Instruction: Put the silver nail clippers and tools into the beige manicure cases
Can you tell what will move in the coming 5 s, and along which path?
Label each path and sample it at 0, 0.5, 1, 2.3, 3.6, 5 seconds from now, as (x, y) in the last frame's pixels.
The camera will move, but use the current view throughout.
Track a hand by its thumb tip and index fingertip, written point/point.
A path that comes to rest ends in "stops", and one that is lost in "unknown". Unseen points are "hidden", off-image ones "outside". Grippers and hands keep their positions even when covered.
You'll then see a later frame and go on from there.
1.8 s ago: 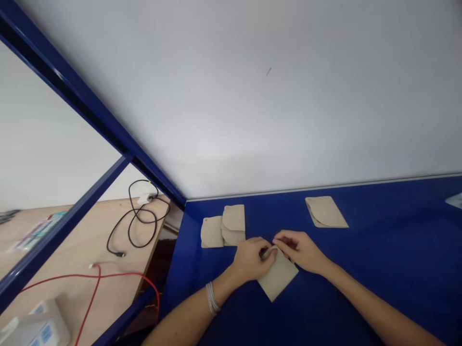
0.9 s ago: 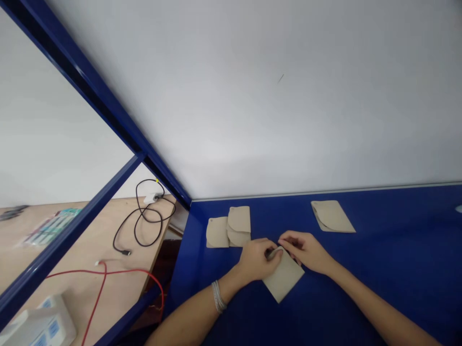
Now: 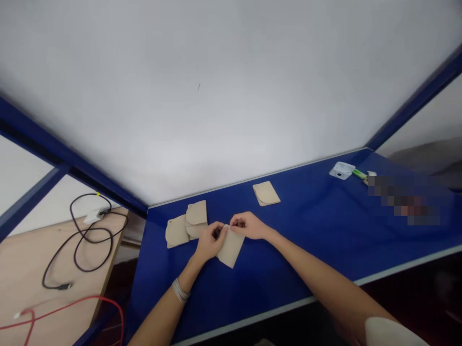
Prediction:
beige manicure case: (230, 246) (231, 246) (231, 248) (231, 248) (232, 248) (222, 234)
left hand: (227, 228)/(227, 231) (227, 228)/(229, 231) (228, 229)/(227, 234) (228, 230)/(228, 234) (230, 230)/(229, 233) (214, 220)/(218, 222)
right hand: (230, 228)/(231, 229) (230, 227)/(231, 228) (231, 228)/(230, 229) (231, 228)/(230, 229) (233, 227)/(230, 227) (218, 248)/(217, 219)

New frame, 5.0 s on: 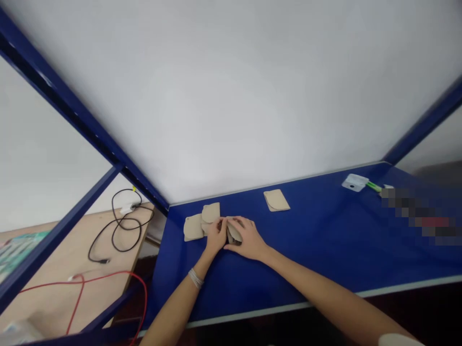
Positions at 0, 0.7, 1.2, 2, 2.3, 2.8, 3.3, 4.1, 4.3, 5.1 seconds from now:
beige manicure case: (233, 232) (244, 214) (232, 215) (203, 220) (204, 218) stops
beige manicure case: (193, 228) (194, 228) (189, 223) (182, 216) (210, 219) (235, 231) (239, 233) (239, 223) (238, 224) (237, 227)
bunch of silver manicure tools: hidden hidden hidden hidden hidden hidden (237, 234) (229, 229) stops
left hand: (227, 219)/(230, 222) (201, 225)/(187, 219) (192, 218)/(184, 215) (182, 209)/(178, 210) (206, 213)/(205, 209) (230, 223)/(235, 225) (234, 224)/(238, 225) (224, 218)/(228, 221) (233, 226)/(231, 219) (237, 232)/(231, 220)
right hand: (229, 244)/(229, 219) (242, 224)/(238, 211) (240, 208)/(233, 205) (198, 235)/(199, 213) (224, 223)/(223, 204) (232, 238)/(230, 216) (239, 223)/(231, 220) (253, 218)/(253, 204) (254, 220)/(254, 202) (241, 225)/(237, 222)

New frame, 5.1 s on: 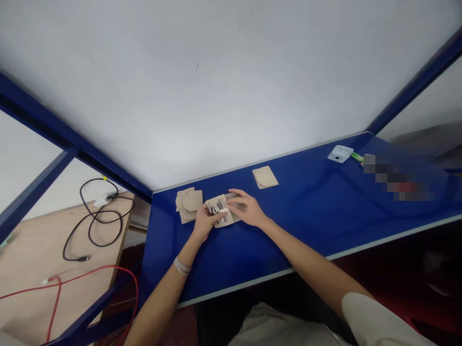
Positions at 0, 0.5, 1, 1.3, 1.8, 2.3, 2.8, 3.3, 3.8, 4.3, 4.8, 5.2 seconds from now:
left hand: (226, 214)/(220, 202) (228, 218)/(221, 204) (231, 221)/(224, 207) stops

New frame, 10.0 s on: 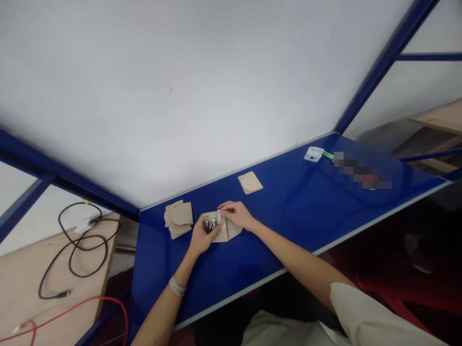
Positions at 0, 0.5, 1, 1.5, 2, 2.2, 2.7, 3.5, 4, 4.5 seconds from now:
beige manicure case: (223, 227) (227, 237) (227, 237) (228, 237) (228, 238) (228, 238) (227, 236) (226, 232) (227, 234) (230, 234)
silver nail clipper: (219, 216) (228, 205) (228, 208) (229, 208) (229, 209) (229, 209) (228, 209) (230, 207) stops
left hand: (221, 226)/(215, 219) (222, 236)/(219, 226) (223, 237)/(219, 227) (223, 236)/(219, 227) (223, 237)/(218, 227) (223, 236)/(218, 227) (223, 236)/(218, 226) (220, 231)/(216, 217) (220, 231)/(211, 211) (223, 234)/(212, 213)
right hand: (219, 212)/(218, 215) (230, 196)/(229, 198) (232, 199)/(233, 201) (233, 200)/(233, 200) (233, 200)/(234, 200) (232, 200)/(233, 200) (232, 201)/(233, 200) (216, 221)/(214, 217) (212, 231)/(210, 223) (212, 231)/(212, 228)

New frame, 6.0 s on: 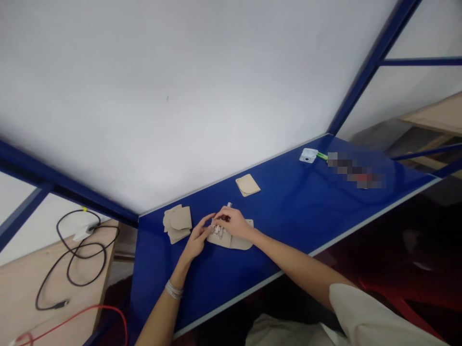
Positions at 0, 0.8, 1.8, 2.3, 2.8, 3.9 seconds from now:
beige manicure case: (230, 235) (230, 236) (232, 239) (233, 243) (233, 242) (229, 253)
bunch of silver manicure tools: (219, 229) (219, 228) (218, 229) (219, 231) (222, 230) (236, 212)
left hand: (213, 226)/(214, 215) (212, 226)/(210, 231) (221, 236)/(212, 231) (223, 239)/(216, 230) (223, 238)/(218, 229) (219, 239)/(219, 239)
right hand: (213, 221)/(214, 221) (214, 220)/(216, 221) (215, 220)/(216, 222) (214, 222)/(218, 226) (215, 218)/(219, 222) (231, 202)/(235, 208)

